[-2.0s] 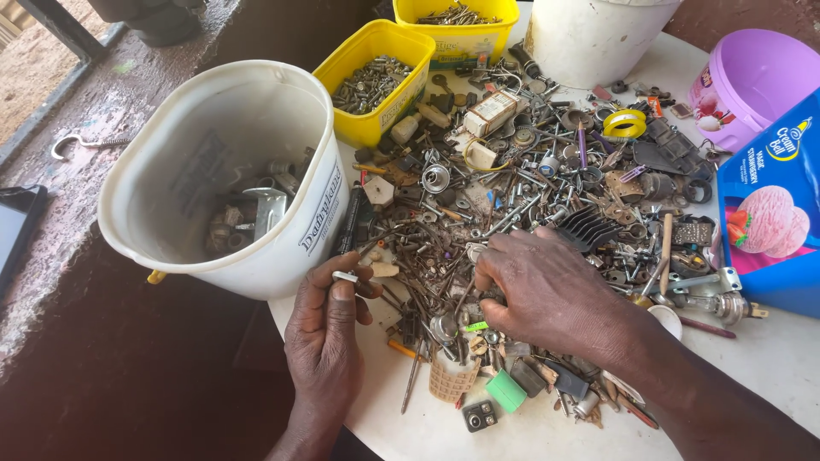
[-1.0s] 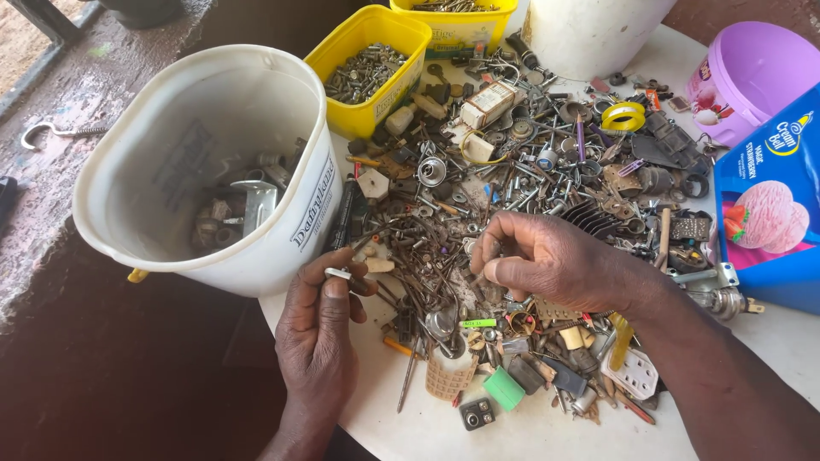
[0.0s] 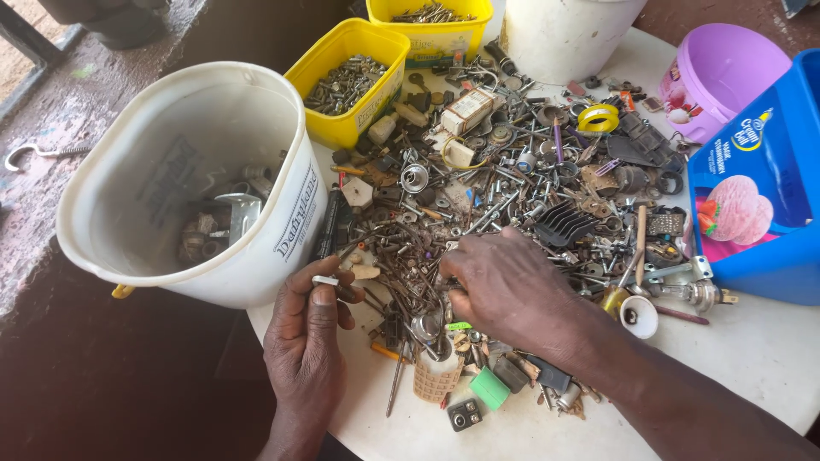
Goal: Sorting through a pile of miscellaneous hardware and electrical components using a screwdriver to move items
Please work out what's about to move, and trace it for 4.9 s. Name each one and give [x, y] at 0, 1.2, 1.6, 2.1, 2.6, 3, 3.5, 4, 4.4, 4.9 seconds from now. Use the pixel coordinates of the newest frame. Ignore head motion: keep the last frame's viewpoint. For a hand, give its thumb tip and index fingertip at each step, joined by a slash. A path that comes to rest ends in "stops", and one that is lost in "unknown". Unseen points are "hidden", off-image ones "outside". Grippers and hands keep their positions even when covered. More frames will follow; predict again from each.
left hand: [321, 288]/[336, 263] [511, 182]/[522, 169] [512, 178]/[546, 144] [557, 210]/[570, 213] [419, 162]/[430, 147] [407, 167]/[434, 134] [446, 190]/[423, 169] [424, 180]/[435, 144] [449, 173]/[455, 140] [473, 174]/[461, 180]
right hand: [450, 295]/[451, 281] [513, 181]/[490, 162] [538, 176]/[513, 146] unknown

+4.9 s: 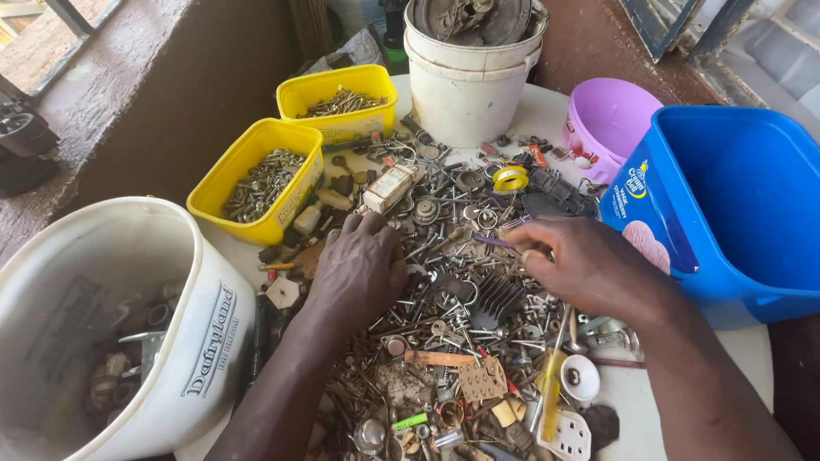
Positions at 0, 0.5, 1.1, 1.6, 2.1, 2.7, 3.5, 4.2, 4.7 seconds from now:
black clipper comb: [497, 301] [497, 301] [472, 304] [467, 255] [475, 229] stops
left hand: [399, 254]/[391, 260] [387, 270]/[386, 266] [364, 242]/[378, 238] [396, 246]/[399, 240] [440, 300]/[439, 299] [429, 270]/[432, 273] [421, 279]/[431, 261] [402, 266]/[429, 248] [485, 370]/[487, 339]
right hand: [530, 254]/[505, 241] [476, 295]/[454, 289] [455, 353]/[446, 284] [479, 229]/[489, 230] [514, 251]/[503, 247] [526, 261]/[514, 260] [506, 256]/[487, 247] [537, 248]/[508, 247] [536, 235]/[507, 222]

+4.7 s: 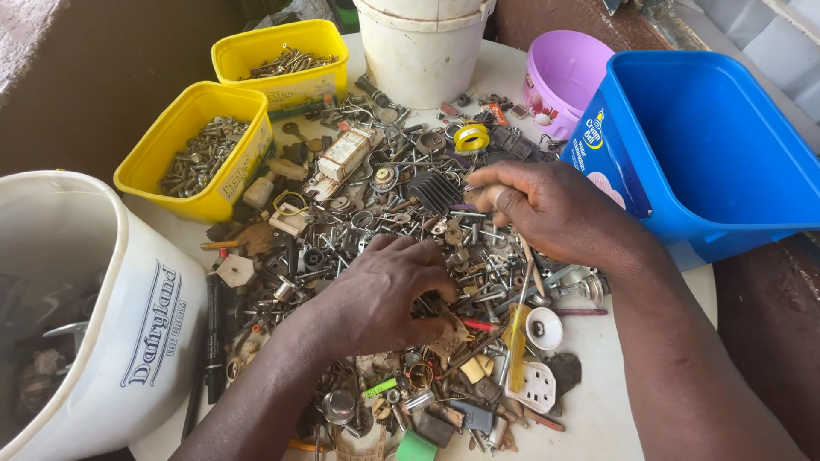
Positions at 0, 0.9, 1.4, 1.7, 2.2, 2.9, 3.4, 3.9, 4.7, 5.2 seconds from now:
brown perforated circuit board: [447, 336] [428, 244] stops
left hand: [449, 332]/[450, 302] [397, 232]/[404, 226] [477, 334]/[503, 330] [442, 315]/[471, 322] [450, 275]/[462, 284] [468, 335]/[536, 322] [488, 328]/[499, 312] [473, 299]/[466, 291] [510, 292]/[510, 294] [518, 285]/[509, 300]
right hand: [494, 191]/[465, 181] [465, 245]/[454, 251] [500, 173]/[481, 170] [502, 176]/[482, 175] [489, 202]/[474, 198] [504, 184]/[470, 145] [516, 177]/[478, 148] [509, 181]/[474, 157] [505, 175]/[477, 149] [511, 178]/[479, 148]

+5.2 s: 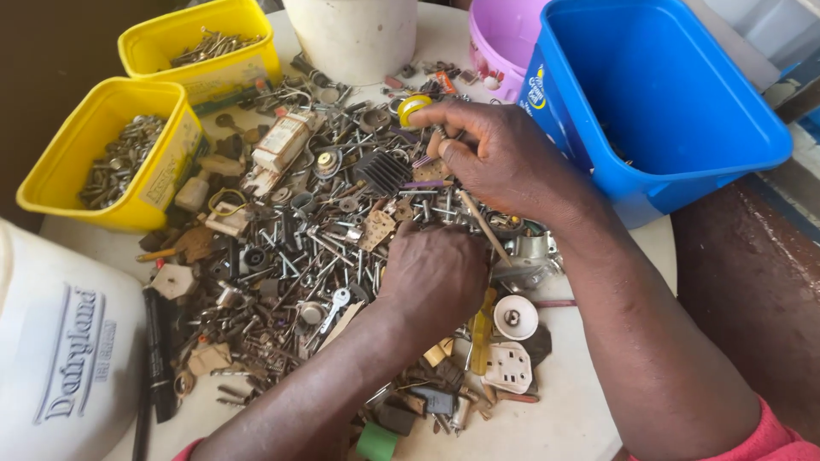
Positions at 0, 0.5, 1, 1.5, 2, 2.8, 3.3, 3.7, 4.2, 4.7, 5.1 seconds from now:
yellow tape roll: [414, 110] [414, 110] [414, 110] [414, 110] [414, 110] [414, 110] [414, 110] [414, 110] [401, 107] [407, 180] [373, 190]
dark rusty screw: hidden hidden hidden [280, 143] [261, 161] [248, 184] [256, 185] [254, 183] [261, 185] stops
dark round metal cap: hidden hidden hidden hidden hidden [446, 158] [426, 191] [410, 218] [388, 253] stops
silver metal fitting: hidden hidden hidden hidden hidden hidden [469, 135] [456, 160] hidden hidden hidden
left hand: [472, 261]/[466, 277] [482, 257]/[459, 289] [308, 188]/[315, 166] [275, 167]/[279, 121] [252, 185]/[261, 144] [273, 207]/[274, 157] [278, 210]/[281, 156] [275, 209]/[280, 157] [278, 212]/[289, 159] [281, 217]/[297, 165] [277, 219]/[294, 180]
right hand: [446, 149]/[409, 121] [446, 149]/[408, 122] [467, 187]/[432, 194] [472, 184]/[436, 179] [461, 136]/[429, 108] [467, 154]/[439, 148] [461, 148]/[448, 139] [447, 175]/[445, 160] [431, 129]/[403, 92] [451, 167]/[423, 173] [407, 99]/[393, 105]

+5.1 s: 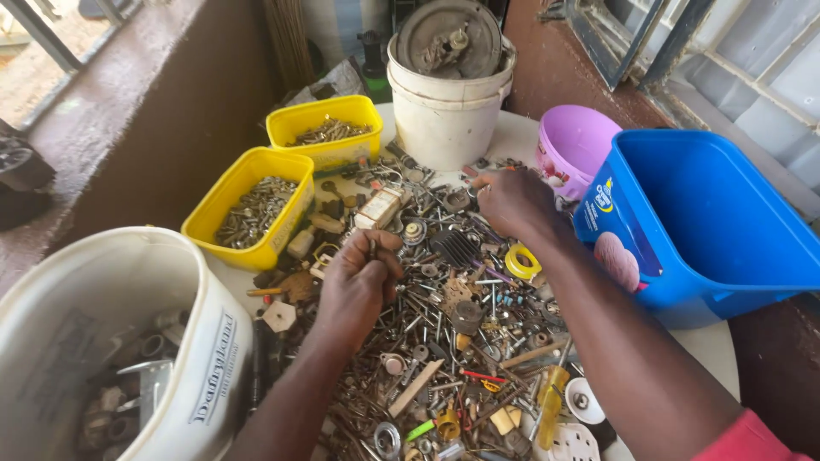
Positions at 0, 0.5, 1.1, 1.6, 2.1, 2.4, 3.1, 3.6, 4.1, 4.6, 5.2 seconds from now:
left hand: [381, 274]/[400, 244] [384, 272]/[403, 253] [377, 276]/[402, 243] [380, 275]/[411, 248] [385, 278]/[418, 250] [386, 281]/[417, 253] [391, 283]/[422, 255] stops
right hand: [487, 188]/[472, 190] [596, 162]/[599, 152] [522, 208]/[514, 201] [522, 180]/[519, 188] [496, 184]/[503, 184] [469, 204]/[468, 196] [468, 205]/[464, 203] [477, 211]/[486, 207] [532, 236]/[525, 234] [544, 220]/[534, 212] [706, 159]/[681, 148]

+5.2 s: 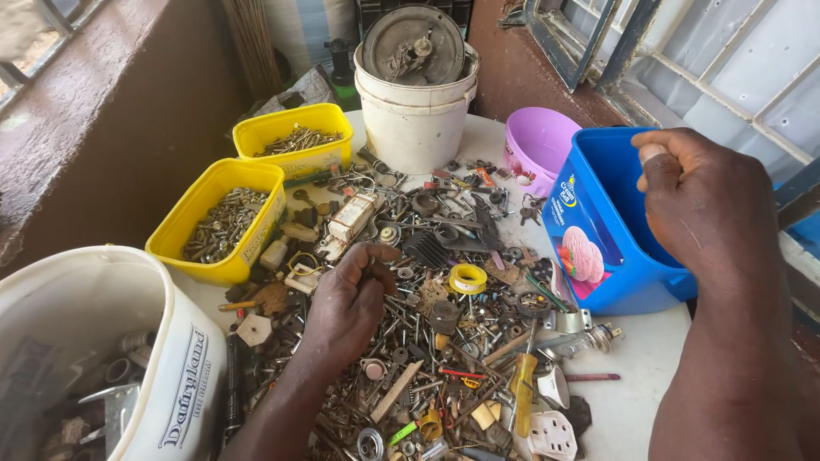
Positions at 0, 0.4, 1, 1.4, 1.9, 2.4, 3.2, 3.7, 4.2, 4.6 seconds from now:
white rectangular electrical ballast: [351, 218] [351, 218] [351, 218] [351, 218] [351, 218] [342, 221] [445, 149] [465, 217] [470, 200] [470, 200]
left hand: [372, 285]/[400, 259] [367, 279]/[390, 255] [391, 289]/[409, 269] [390, 288]/[410, 270] [385, 293]/[407, 274] [389, 299]/[397, 304] [387, 300]/[397, 304] [379, 298]/[396, 304] [391, 324]/[418, 324] [393, 323]/[422, 321]
right hand: [658, 152]/[635, 143] [655, 145]/[652, 124] [483, 171]/[484, 170] [468, 179]/[468, 171] [641, 152]/[660, 137] [329, 242]/[341, 197] [454, 135]/[451, 130] [456, 224]/[475, 187] [384, 222]/[370, 223] [361, 188]/[368, 188]

